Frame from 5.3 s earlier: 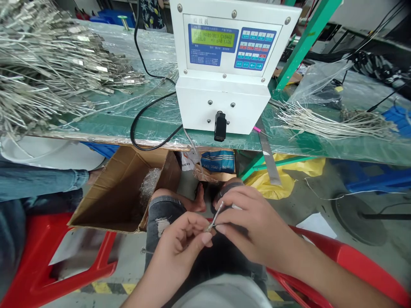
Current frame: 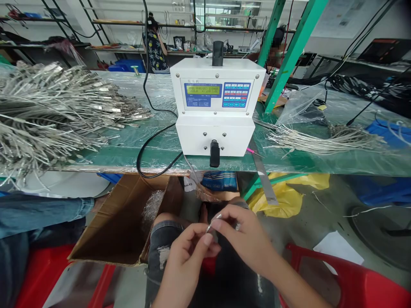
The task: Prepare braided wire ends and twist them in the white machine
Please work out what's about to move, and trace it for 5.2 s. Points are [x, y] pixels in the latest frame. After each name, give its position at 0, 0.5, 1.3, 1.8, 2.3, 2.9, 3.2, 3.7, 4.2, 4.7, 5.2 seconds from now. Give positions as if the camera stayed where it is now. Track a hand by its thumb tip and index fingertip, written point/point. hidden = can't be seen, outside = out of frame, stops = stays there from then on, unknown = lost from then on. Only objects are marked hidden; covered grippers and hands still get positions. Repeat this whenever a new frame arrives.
braided silver cable: [210, 228] [209, 225] [208, 199] [210, 183] [214, 171] [216, 170] [215, 171] [215, 173] [211, 216] [210, 229] [205, 190]
left hand: [213, 230]/[214, 234] [209, 224]/[211, 224] [207, 192]/[206, 200] [206, 176]/[203, 183] [212, 165]/[210, 171] [215, 164]/[212, 169] [213, 167]/[212, 171] [212, 169]/[212, 175] [207, 211]/[208, 220] [206, 227]/[205, 230] [202, 182]/[199, 190]
right hand: [213, 221]/[214, 228] [214, 216]/[214, 225] [225, 158]/[224, 167] [212, 143]/[213, 151] [213, 144]/[214, 151] [213, 142]/[214, 151] [219, 160]/[219, 173] [218, 175]/[219, 184] [215, 220]/[215, 230] [212, 236]/[212, 248] [217, 141]/[213, 152]

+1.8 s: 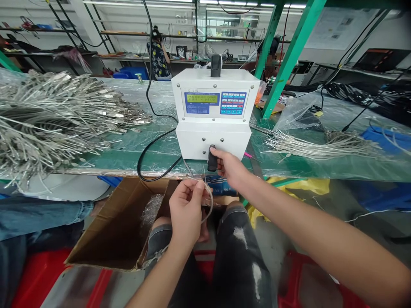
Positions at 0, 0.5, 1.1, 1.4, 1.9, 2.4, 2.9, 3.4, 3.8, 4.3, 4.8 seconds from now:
braided silver cable: [207, 187] [211, 176] [213, 174] [212, 175] [212, 177] [207, 219] [206, 232] [202, 193] [207, 179] [211, 174] [214, 175]
left hand: [203, 180]/[200, 186] [209, 170]/[207, 175] [212, 169]/[209, 173] [210, 171]/[209, 176] [209, 173]/[209, 179] [203, 214]/[205, 223] [203, 230]/[201, 233] [199, 186]/[196, 194] [205, 170]/[201, 179] [212, 167]/[206, 175] [214, 168]/[209, 175]
right hand: [210, 148]/[211, 156] [210, 149]/[212, 156] [211, 147]/[212, 156] [216, 165]/[216, 177] [215, 179]/[216, 188] [212, 223]/[211, 233] [208, 239]/[208, 251] [214, 146]/[210, 157] [210, 147]/[211, 153] stops

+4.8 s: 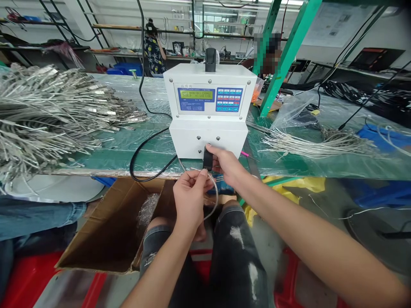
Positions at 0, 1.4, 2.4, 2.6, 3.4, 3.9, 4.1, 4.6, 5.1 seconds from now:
braided silver cable: [209, 175] [203, 210] [201, 244] [199, 249] [196, 250] [195, 251] [195, 251] [195, 250] [205, 236]
left hand: [209, 168]/[204, 176] [200, 207]/[200, 213] [199, 236]/[205, 240] [200, 239]/[201, 248] [195, 232]/[201, 241] [193, 228]/[198, 246] [193, 229]/[198, 247] [194, 228]/[198, 245] [210, 234]/[213, 226]
right hand: [206, 144]/[208, 153] [205, 212]/[207, 222] [201, 247]/[207, 262] [200, 251]/[210, 267] [202, 259]/[204, 266] [200, 262]/[205, 270] [201, 261]/[205, 270] [200, 260]/[204, 268] [209, 243]/[207, 248]

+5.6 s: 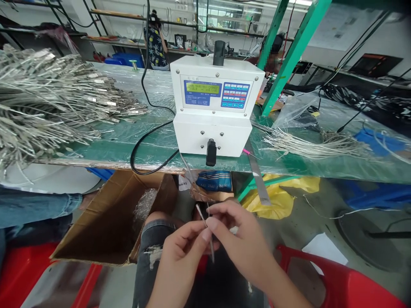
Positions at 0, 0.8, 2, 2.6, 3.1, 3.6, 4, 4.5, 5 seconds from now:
braided silver cable: [207, 227] [210, 231] [214, 239] [214, 237] [217, 238] [218, 241] [219, 244] [215, 237] [213, 236]
left hand: [214, 227]/[215, 223] [215, 234]/[209, 226] [221, 243]/[214, 243] [219, 243]/[215, 241] [222, 245]/[217, 245] [220, 243]/[221, 244] [219, 245]/[223, 246] [219, 240]/[215, 240] [217, 239]/[214, 238]
right hand: [210, 220]/[207, 215] [233, 204]/[231, 203] [226, 230]/[217, 233] [232, 227]/[229, 231] [226, 235]/[222, 237] [225, 236]/[224, 240] [227, 240]/[228, 246] [229, 233]/[224, 228] [238, 218]/[238, 223]

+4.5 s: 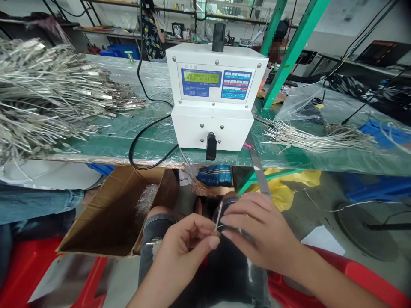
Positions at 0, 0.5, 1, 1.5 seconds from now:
braided silver cable: [215, 231] [213, 230] [215, 229] [191, 209]
left hand: [219, 234]/[216, 234] [217, 233]/[215, 232] [221, 231]/[217, 232] [195, 207]/[192, 204]
right hand: [229, 227]/[224, 223] [239, 213]/[238, 217] [228, 220]/[221, 223] [240, 214]/[236, 210]

